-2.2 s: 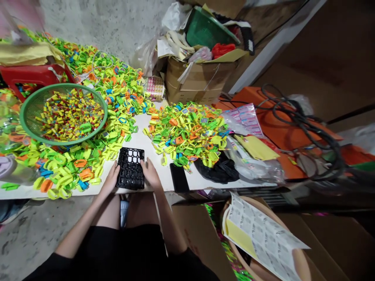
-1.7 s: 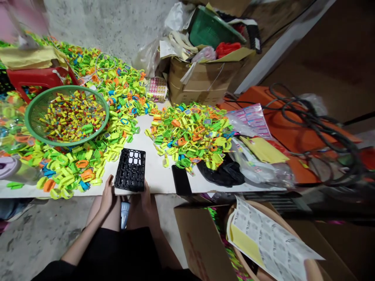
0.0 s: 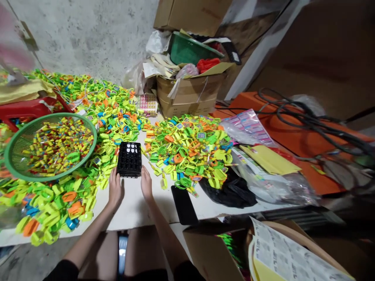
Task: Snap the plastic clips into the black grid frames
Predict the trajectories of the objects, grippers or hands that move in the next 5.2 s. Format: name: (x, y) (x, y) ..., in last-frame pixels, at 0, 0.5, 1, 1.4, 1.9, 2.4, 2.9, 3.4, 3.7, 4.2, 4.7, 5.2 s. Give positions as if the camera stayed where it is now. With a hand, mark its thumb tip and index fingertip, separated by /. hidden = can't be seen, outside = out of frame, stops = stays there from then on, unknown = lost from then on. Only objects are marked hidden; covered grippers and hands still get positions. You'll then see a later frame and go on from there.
stack of black grid frames: (129, 159) (128, 161) (126, 167) stops
single black grid frame: hidden hidden (119, 208) (132, 212) (136, 214) (138, 214) (137, 213) (137, 213) (141, 219) (138, 222) (133, 220) (135, 219)
yellow plastic clip: hidden hidden (164, 185) (160, 186) (131, 186) (127, 188) (124, 185) (123, 185) (129, 189) (120, 196) (119, 193) (119, 193)
yellow plastic clip: hidden hidden hidden hidden hidden hidden hidden (154, 175) (150, 190) (141, 192) (130, 194) (130, 195)
left hand: (118, 175)/(116, 168) (120, 174)/(118, 166) (105, 229)/(103, 215) (121, 233)/(120, 220) (131, 220)/(131, 205) (133, 223)/(132, 207) (126, 197)/(125, 189) (127, 192)/(126, 192) (130, 198)/(129, 196) (123, 204)/(122, 203) (120, 201)/(119, 199) (119, 200)/(120, 200)
right hand: (142, 169)/(140, 165) (140, 170)/(138, 165) (168, 185)/(162, 179) (162, 181)/(160, 181) (122, 193)/(124, 190) (125, 194)/(124, 193) (123, 195)/(121, 194) (159, 177)/(151, 170) (153, 186)/(150, 184) unknown

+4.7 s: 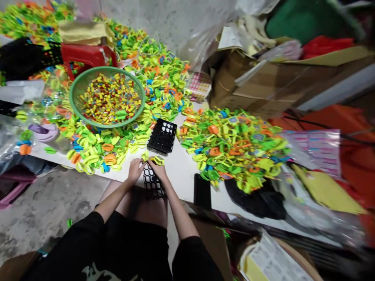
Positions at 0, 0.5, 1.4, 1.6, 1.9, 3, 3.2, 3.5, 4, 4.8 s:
single black grid frame: (154, 181) (156, 181) (156, 181) (156, 180) (156, 180) (156, 189) (156, 187) (156, 185) (157, 187) (156, 182)
yellow plastic clip: (145, 157) (146, 157) (144, 156) (145, 155) (146, 156) (146, 163) (147, 162) (148, 163) (148, 164) (146, 159)
yellow plastic clip: (158, 161) (157, 162) (151, 155) (152, 155) (152, 154) (151, 161) (152, 158) (152, 160) (152, 162) (150, 157)
left hand: (145, 163)/(144, 162) (145, 162)/(145, 162) (145, 162)/(143, 156) (146, 160)/(143, 154) (146, 161)/(145, 155) (148, 167)/(146, 160) (149, 167)/(147, 163) (151, 166)/(148, 164) (149, 167)/(149, 165) (148, 162)/(147, 160)
right hand: (148, 158)/(149, 157) (149, 161)/(149, 161) (148, 161)/(145, 159) (147, 160)/(145, 159) (147, 160)/(144, 159) (147, 166)/(146, 166) (148, 166)/(148, 168) (149, 167)/(150, 167) (149, 167)/(148, 166) (150, 161)/(150, 160)

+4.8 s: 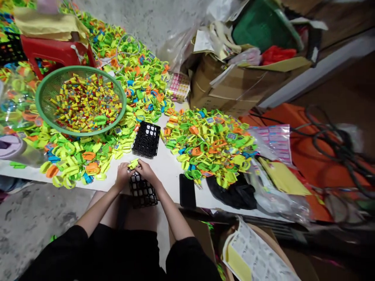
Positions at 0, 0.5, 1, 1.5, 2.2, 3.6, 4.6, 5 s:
right hand: (136, 167)/(135, 166) (135, 167)/(134, 166) (134, 167)/(133, 166) (132, 167)/(131, 166) (135, 167)/(133, 160) (179, 169)/(177, 167) (135, 171)/(136, 170) (136, 171)/(137, 172)

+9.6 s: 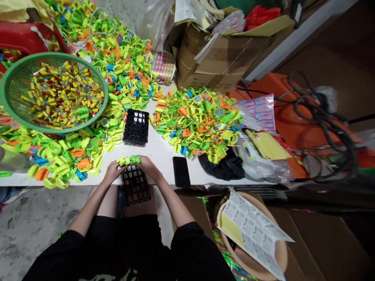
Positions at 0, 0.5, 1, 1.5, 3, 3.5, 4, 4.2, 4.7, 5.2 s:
single black grid frame: (135, 184) (135, 182) (135, 182) (135, 183) (136, 184) (137, 167) stops
yellow plastic clip: (127, 161) (126, 159) (126, 159) (126, 160) (127, 161) (120, 155) (121, 155) stops
green plastic clip: (135, 160) (133, 157) (133, 158) (134, 159) (133, 160) (125, 150) stops
yellow plastic clip: hidden hidden (162, 149) (139, 151) (140, 160) (129, 145) stops
yellow plastic clip: hidden hidden hidden hidden hidden hidden hidden (168, 145) (130, 166) (124, 166)
left hand: (127, 166)/(125, 166) (126, 165)/(125, 164) (127, 165)/(124, 166) (127, 166)/(125, 165) (126, 166)/(125, 166) (122, 161)/(118, 157) (122, 167)/(115, 159) (123, 170)/(116, 163) stops
right hand: (132, 162)/(133, 164) (171, 153)/(170, 150) (157, 151)/(158, 155) (152, 155)/(148, 152) (139, 163)/(138, 165) (179, 149)/(179, 141) (191, 141)/(189, 137) (163, 150)/(161, 148) (122, 171)/(125, 170) (120, 171)/(120, 168)

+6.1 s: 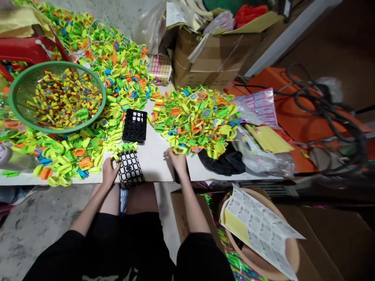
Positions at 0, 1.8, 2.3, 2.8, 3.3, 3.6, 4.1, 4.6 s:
orange plastic clip: hidden hidden hidden (162, 149) (131, 161) (129, 160) (126, 160) (125, 160)
right hand: (167, 149)/(167, 150) (120, 161)/(118, 161) (168, 148)/(164, 144) (165, 150)/(163, 147) (125, 161)/(126, 160) (127, 162)/(124, 159) stops

